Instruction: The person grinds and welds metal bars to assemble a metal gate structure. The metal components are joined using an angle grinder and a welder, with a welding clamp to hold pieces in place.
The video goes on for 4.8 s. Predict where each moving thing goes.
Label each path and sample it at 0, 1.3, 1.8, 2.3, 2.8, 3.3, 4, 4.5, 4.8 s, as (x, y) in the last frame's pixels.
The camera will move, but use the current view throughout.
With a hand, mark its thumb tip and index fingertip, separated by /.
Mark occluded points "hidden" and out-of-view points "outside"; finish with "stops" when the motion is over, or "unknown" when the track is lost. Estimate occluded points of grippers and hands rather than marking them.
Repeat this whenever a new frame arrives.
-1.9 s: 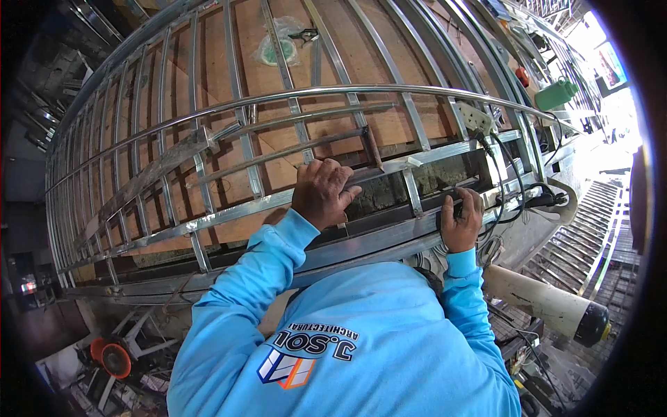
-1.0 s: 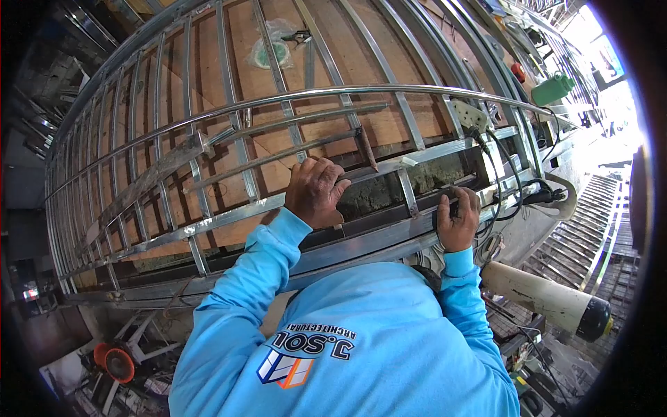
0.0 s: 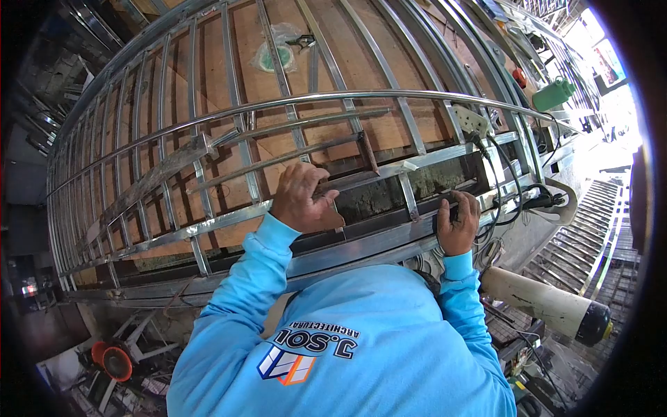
welding electrode holder: (544, 200) (531, 194) (583, 207) (586, 263) (510, 290) (470, 250) (444, 227) (442, 223) (442, 205)
left hand: (334, 194)/(324, 175) (294, 193)/(285, 185) (284, 205)/(274, 201) (320, 201)/(312, 181) (319, 201)/(313, 183) (320, 197)/(315, 184) (324, 195)/(320, 182) (345, 188)/(344, 179) (345, 188)/(345, 178)
right hand: (446, 203)/(453, 193) (523, 206)/(529, 199) (584, 206)/(577, 203) (582, 272)/(588, 267) (493, 311)/(519, 290) (459, 281)/(479, 254) (439, 263)/(456, 237) (437, 255)/(454, 230) (439, 233)/(452, 212)

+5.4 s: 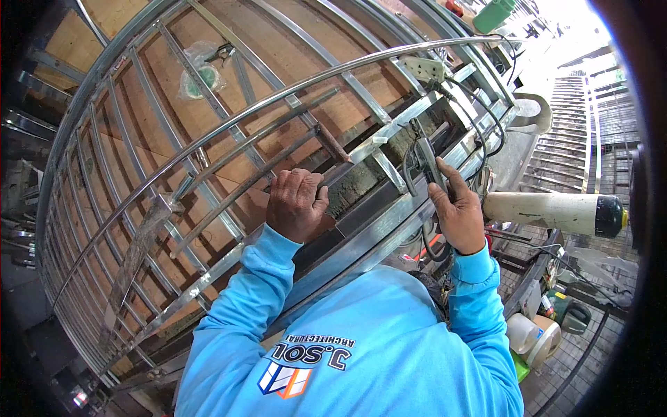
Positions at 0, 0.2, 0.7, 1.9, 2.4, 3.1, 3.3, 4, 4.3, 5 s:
welding electrode holder: (426, 160) (429, 156) (424, 148) (405, 161) (394, 193) (373, 208) (370, 208) (395, 199) (424, 188) (397, 172)
left hand: (322, 189)/(318, 177) (322, 189)/(318, 177) (323, 188)/(318, 178) (322, 186)/(317, 184) (323, 187)/(317, 183) (323, 189)/(317, 182) (323, 188)/(316, 181) (323, 190)/(315, 182) (312, 202)/(297, 189) (298, 206)/(276, 185)
right hand: (432, 186)/(437, 161) (434, 182)/(438, 156) (431, 174)/(435, 147) (421, 186)/(421, 158) (412, 221)/(419, 191) (389, 237)/(395, 207) (389, 236)/(395, 207) (400, 227)/(410, 198) (411, 217)/(420, 189) (426, 192)/(431, 165)

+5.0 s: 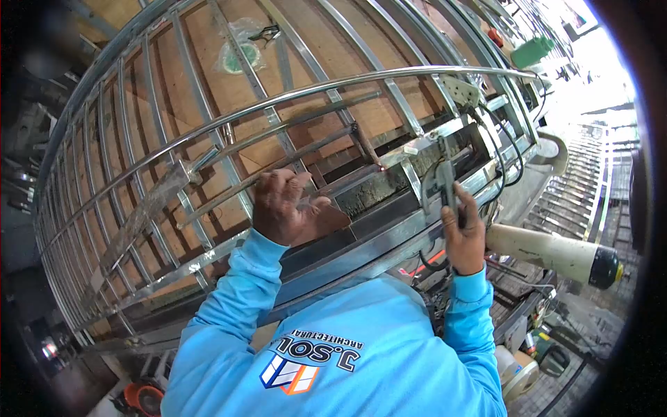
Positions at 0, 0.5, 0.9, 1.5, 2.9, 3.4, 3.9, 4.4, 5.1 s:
welding electrode holder: (444, 182) (438, 142) (451, 152) (509, 158) (541, 160) stops
straight metal rod: (289, 123) (289, 123) (289, 123) (289, 123) (276, 122) (284, 113) (367, 136) (300, 114) (283, 107)
left hand: (322, 199)/(305, 174) (266, 181)/(256, 166) (267, 181)/(256, 168) (266, 180)/(256, 168) (269, 151)/(258, 138) (286, 129)/(281, 115) (362, 187)/(380, 166) (284, 117)/(261, 92) (269, 93)/(252, 90)
right hand: (446, 209)/(456, 184) (458, 157)/(460, 136) (461, 169)/(465, 147) (490, 176)/(505, 158) (525, 164)/(527, 159) (532, 217)/(530, 215) (536, 192)/(518, 183) (311, 161)/(327, 157) (287, 164)/(294, 142)

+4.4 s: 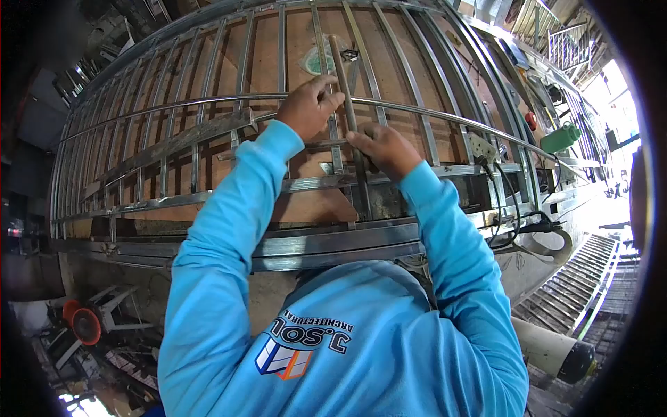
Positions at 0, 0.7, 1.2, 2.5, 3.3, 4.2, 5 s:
straight metal rod: (350, 120) (339, 115) (337, 115) (331, 114) (330, 115) (326, 121) (319, 121)
small white chalk piece: (425, 172) (425, 172) (425, 172) (425, 172) (422, 166) (424, 133) (406, 163)
left hand: (345, 102)/(336, 81) (337, 90)/(324, 85) (339, 104)/(323, 87) stops
right hand: (351, 138)/(361, 147) (329, 143)/(340, 132) (329, 139)/(339, 129) (425, 177)/(428, 169) (420, 170)/(425, 164) (421, 141)/(421, 134) (363, 184)/(365, 177)

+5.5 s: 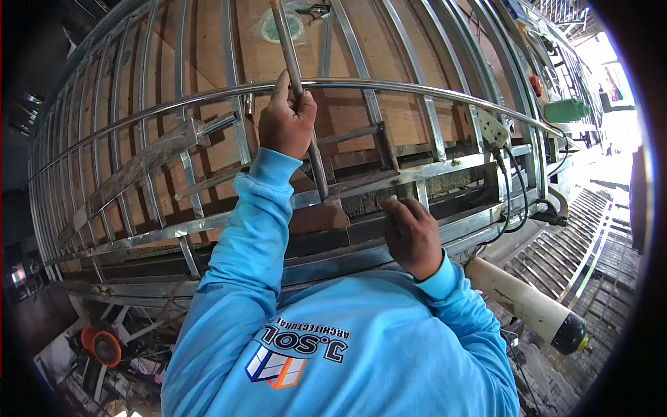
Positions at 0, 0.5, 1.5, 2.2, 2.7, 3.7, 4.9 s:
straight metal rod: (299, 96) (298, 104) (255, 108) (294, 86) (298, 96) (325, 97) (379, 74)
small white chalk piece: (393, 199) (419, 213) (397, 207) (415, 200) (428, 196) (438, 179) (478, 234)
left hand: (309, 93)/(286, 74) (308, 94)/(285, 73) (310, 93)/(284, 70) (307, 91)/(287, 71) (310, 91)/(284, 70) (306, 89)/(288, 70) (324, 60)/(320, 41)
right hand: (391, 222)/(387, 206) (420, 231)/(417, 216) (400, 227)/(395, 209) (410, 211)/(405, 193) (435, 203)/(432, 190) (440, 187)/(441, 177) (485, 235)/(484, 225)

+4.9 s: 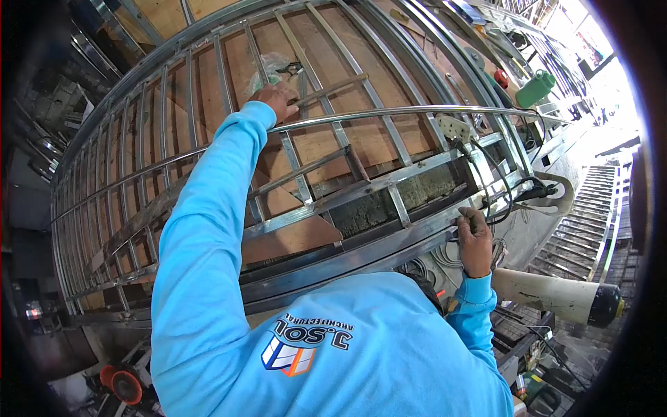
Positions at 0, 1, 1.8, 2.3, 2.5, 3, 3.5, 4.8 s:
U-shaped metal bar piece: (306, 168) (318, 163) (320, 42) (308, 58) (313, 58) (442, 190) (366, 209) (321, 198)
small white chalk piece: (455, 220) (349, 194) (422, 94) (408, 83) (417, 91) (378, 87) hidden (447, 207)
left hand: (297, 107)/(294, 93) (301, 178)/(298, 164) (348, 111)/(343, 93) (354, 135)/(345, 107) (355, 140)/(344, 114) (384, 209)/(418, 202) (323, 221)/(334, 214) (303, 209)/(298, 200)
right hand: (462, 218)/(460, 210) (350, 193)/(353, 198) (442, 81)/(420, 77) (444, 84)/(412, 81) (434, 92)/(417, 84) (395, 110)/(376, 91) (426, 158)/(428, 144) (447, 193)/(447, 186)

